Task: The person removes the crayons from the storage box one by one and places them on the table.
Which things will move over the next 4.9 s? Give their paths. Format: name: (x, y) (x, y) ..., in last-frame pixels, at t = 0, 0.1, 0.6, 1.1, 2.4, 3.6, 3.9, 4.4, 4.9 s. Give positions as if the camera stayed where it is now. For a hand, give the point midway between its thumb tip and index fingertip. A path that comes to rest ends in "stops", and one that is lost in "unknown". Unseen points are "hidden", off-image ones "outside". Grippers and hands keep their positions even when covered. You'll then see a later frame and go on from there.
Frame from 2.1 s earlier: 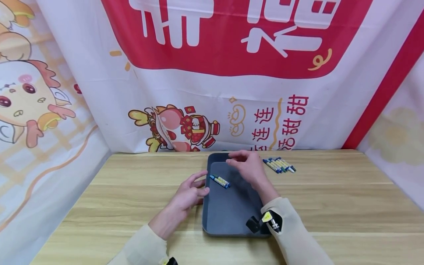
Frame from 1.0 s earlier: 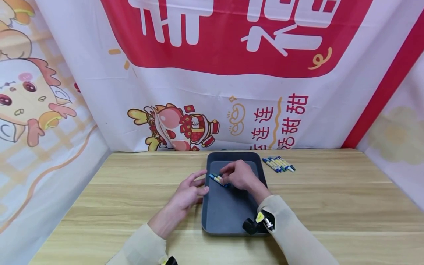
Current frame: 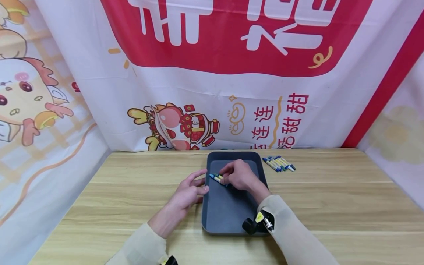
dark green crayon: (222, 178) (222, 177) (224, 169) (226, 164) (271, 146) (289, 162) stops
right hand: (217, 177) (218, 175) (221, 168) (223, 163) (268, 145) (286, 158) (285, 158) (288, 153) (281, 147)

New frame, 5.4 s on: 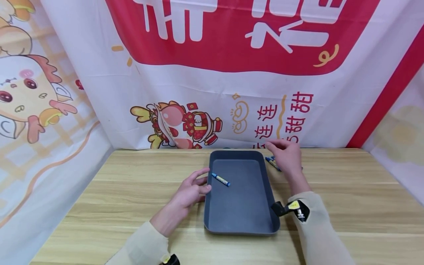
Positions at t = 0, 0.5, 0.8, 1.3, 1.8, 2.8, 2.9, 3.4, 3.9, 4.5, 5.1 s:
blue crayon: (221, 180) (221, 180) (221, 180) (221, 180) (221, 180) (220, 179) (220, 179) (220, 179) (223, 170) (241, 152) (270, 146)
right hand: (264, 141) (246, 142) (235, 145) (224, 152) (220, 162) (216, 177) (217, 178) (218, 178) (221, 170) (240, 154) (268, 146)

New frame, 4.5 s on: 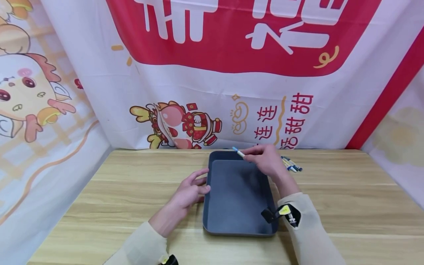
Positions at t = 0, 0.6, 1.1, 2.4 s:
blue crayon: (240, 153) (270, 147) (291, 147) (295, 162)
right hand: (240, 154) (268, 146) (289, 147) (294, 160)

